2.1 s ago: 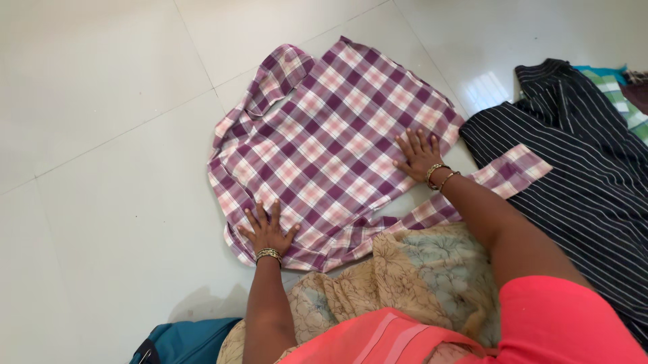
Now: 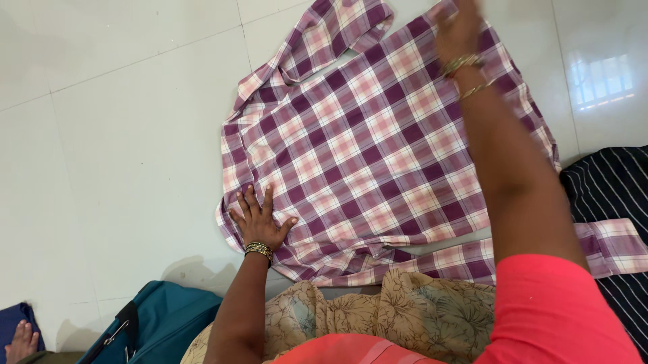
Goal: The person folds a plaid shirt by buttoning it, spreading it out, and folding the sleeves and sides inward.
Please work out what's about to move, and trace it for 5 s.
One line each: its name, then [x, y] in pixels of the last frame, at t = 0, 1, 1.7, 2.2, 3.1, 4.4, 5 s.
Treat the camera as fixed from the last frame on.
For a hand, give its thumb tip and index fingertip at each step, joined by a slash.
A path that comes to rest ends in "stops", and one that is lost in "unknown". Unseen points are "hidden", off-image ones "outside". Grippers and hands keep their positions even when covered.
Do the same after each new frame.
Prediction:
purple and pink plaid shirt: [375, 157] [371, 143] [370, 130] [378, 125] [365, 143] [347, 147] [351, 154]
left hand: [298, 219]/[270, 186] [300, 207]/[271, 175] [298, 179]/[271, 146] [292, 173]/[267, 138] [311, 251]/[304, 224] [314, 235]/[312, 215] [291, 211]/[293, 208]

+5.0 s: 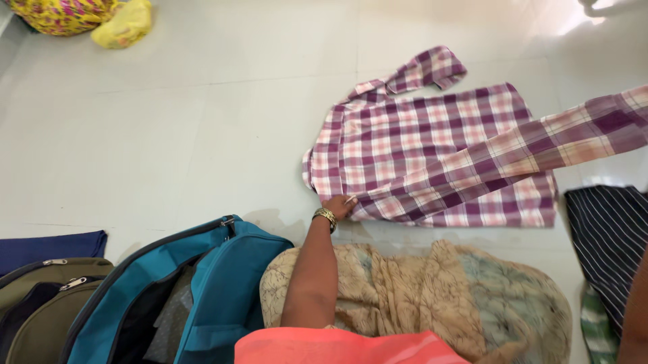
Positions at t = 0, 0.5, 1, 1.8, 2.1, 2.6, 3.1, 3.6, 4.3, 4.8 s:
purple and pink plaid shirt: [425, 157] [423, 153] [419, 145] [430, 140] [424, 139] [424, 145] [422, 150] stops
left hand: [357, 199]/[354, 204] [357, 193]/[347, 204] [358, 194]/[351, 199] [362, 189]/[355, 196] [361, 188]/[354, 193] [357, 189]/[351, 195] [341, 197]/[335, 195] [416, 222]/[415, 199] [420, 226]/[417, 199] [420, 228]/[417, 202]
right hand: [630, 143]/[637, 136] [565, 119]/[575, 110] [524, 139]/[529, 137] [433, 189]/[433, 188] [404, 215]/[405, 205] [404, 217]/[400, 208] [398, 247]/[395, 229] [454, 200]/[451, 189] [532, 143]/[545, 138] [539, 137]/[546, 136]

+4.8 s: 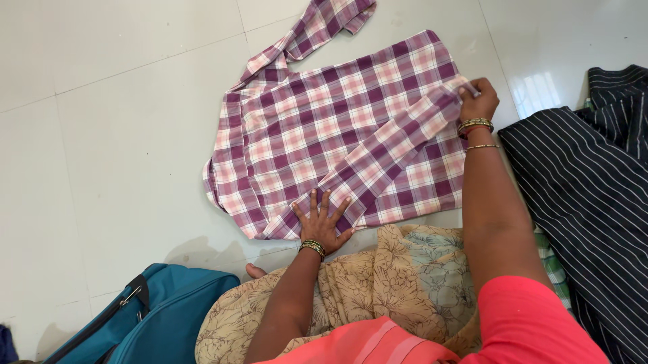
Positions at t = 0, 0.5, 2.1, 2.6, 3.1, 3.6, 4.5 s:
purple and pink plaid shirt: [341, 136] [345, 142] [341, 151] [342, 158] [341, 155] [346, 156] [348, 152]
left hand: [355, 231]/[347, 200] [355, 233]/[348, 201] [293, 164]/[277, 145] [296, 168]/[279, 148] [296, 166]/[279, 147] [322, 117]/[319, 110] [296, 98]/[291, 89]
right hand: [461, 90]/[469, 88] [379, 115]/[397, 90] unknown

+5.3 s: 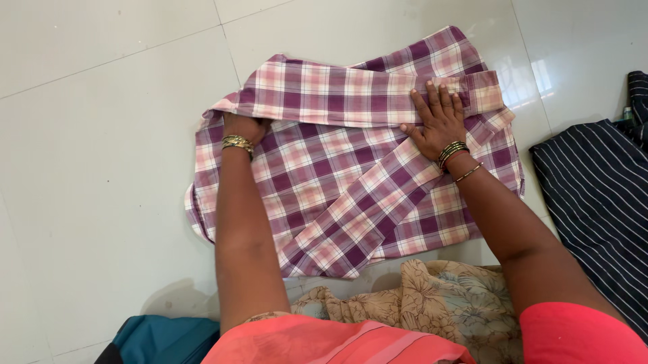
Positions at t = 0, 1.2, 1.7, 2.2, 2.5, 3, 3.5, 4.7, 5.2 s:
purple and pink plaid shirt: [354, 162] [357, 142] [353, 139] [356, 134] [356, 135] [362, 133] [361, 149] stops
left hand: [270, 113]/[258, 106] [361, 237]/[353, 198] [360, 241]/[358, 204] [362, 245]/[365, 212] [362, 245]/[366, 212] [366, 241]/[366, 205] [343, 270]/[336, 226] [275, 247]/[265, 240] [271, 246]/[264, 245]
right hand: [402, 125]/[415, 90] [375, 141]/[381, 110] [491, 99]/[496, 92] [491, 97]/[499, 85] [487, 111]/[496, 97] [388, 140]/[404, 102] [442, 168]/[458, 131] [507, 201]/[514, 195] [506, 198]/[513, 198]

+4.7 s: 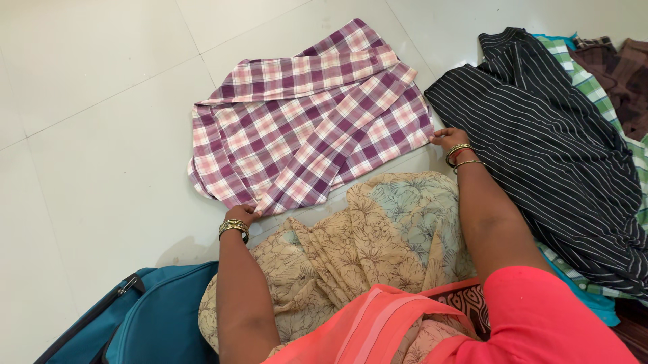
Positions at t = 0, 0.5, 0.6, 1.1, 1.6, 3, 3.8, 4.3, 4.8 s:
left hand: [262, 214]/[254, 213] [259, 214]/[253, 216] [258, 214]/[253, 217] [258, 216]/[253, 214] [273, 207]/[262, 201] [280, 209]/[285, 205] [271, 190]/[265, 188] [263, 181]/[262, 179] [260, 176]/[253, 178]
right hand: [428, 139]/[434, 136] [429, 139]/[435, 139] [430, 140]/[436, 139] [435, 141]/[442, 139] [432, 144]/[440, 136] [436, 146]/[436, 138] [422, 67]/[423, 66] [404, 72]/[404, 72] [404, 74]/[405, 75]

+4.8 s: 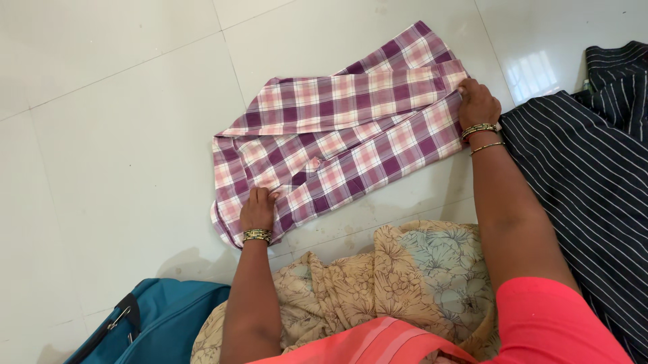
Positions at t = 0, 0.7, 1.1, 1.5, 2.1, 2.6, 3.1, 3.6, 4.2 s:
purple and pink plaid shirt: [337, 134] [339, 135] [343, 135] [346, 134] [336, 135] [344, 136] [342, 141] [347, 155] [350, 141]
left hand: [275, 193]/[267, 194] [340, 196]/[332, 173] [339, 196]/[331, 172] [337, 197]/[327, 171] [338, 195]/[330, 170] [337, 201]/[328, 175] [272, 200]/[250, 184] [241, 186]/[231, 181] [259, 119]/[251, 103]
right hand: [463, 85]/[463, 86] [455, 88]/[466, 79] [415, 102]/[429, 77] [328, 199]/[315, 169] [442, 102]/[465, 71] [339, 173]/[335, 143] [342, 178]/[339, 144] [381, 135]/[387, 106] [437, 45]/[424, 36]

